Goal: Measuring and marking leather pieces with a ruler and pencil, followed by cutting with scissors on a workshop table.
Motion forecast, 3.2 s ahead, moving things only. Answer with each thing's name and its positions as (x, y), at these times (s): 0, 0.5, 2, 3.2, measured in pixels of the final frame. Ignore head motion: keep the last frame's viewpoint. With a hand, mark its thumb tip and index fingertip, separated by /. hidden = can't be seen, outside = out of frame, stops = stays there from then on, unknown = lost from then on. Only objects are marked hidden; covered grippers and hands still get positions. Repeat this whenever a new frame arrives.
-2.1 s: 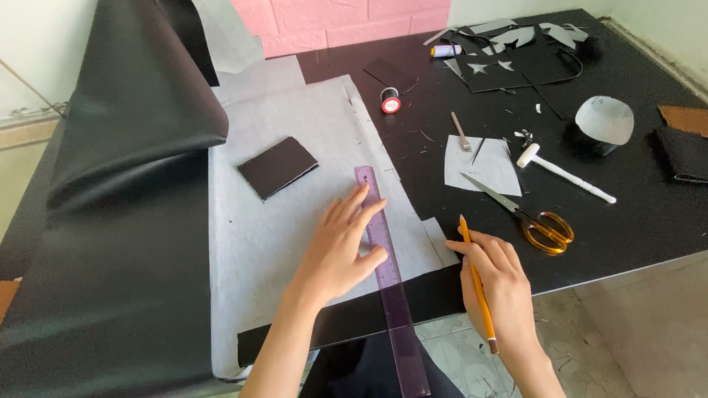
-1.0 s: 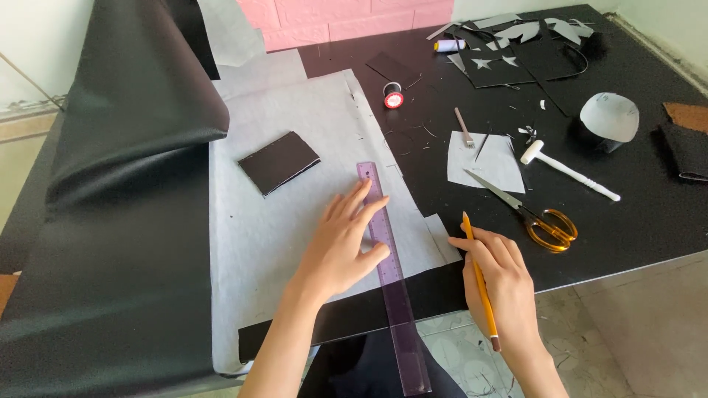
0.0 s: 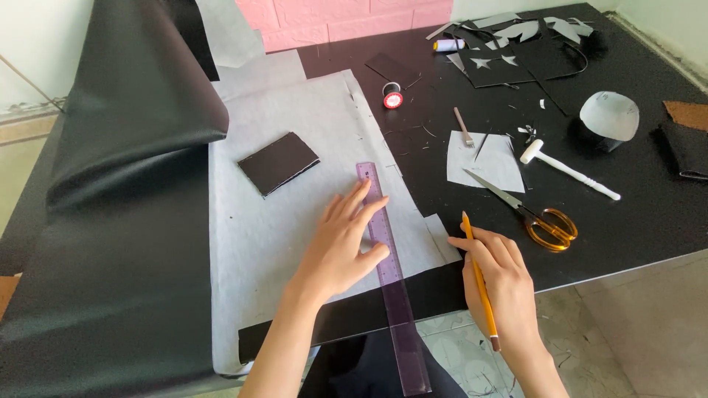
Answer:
folded black leather piece: (279, 164) (279, 164) (306, 212) (313, 233)
left hand: (384, 242)/(389, 199) (346, 218)/(355, 168) (285, 183)/(263, 197) (303, 215)/(311, 210)

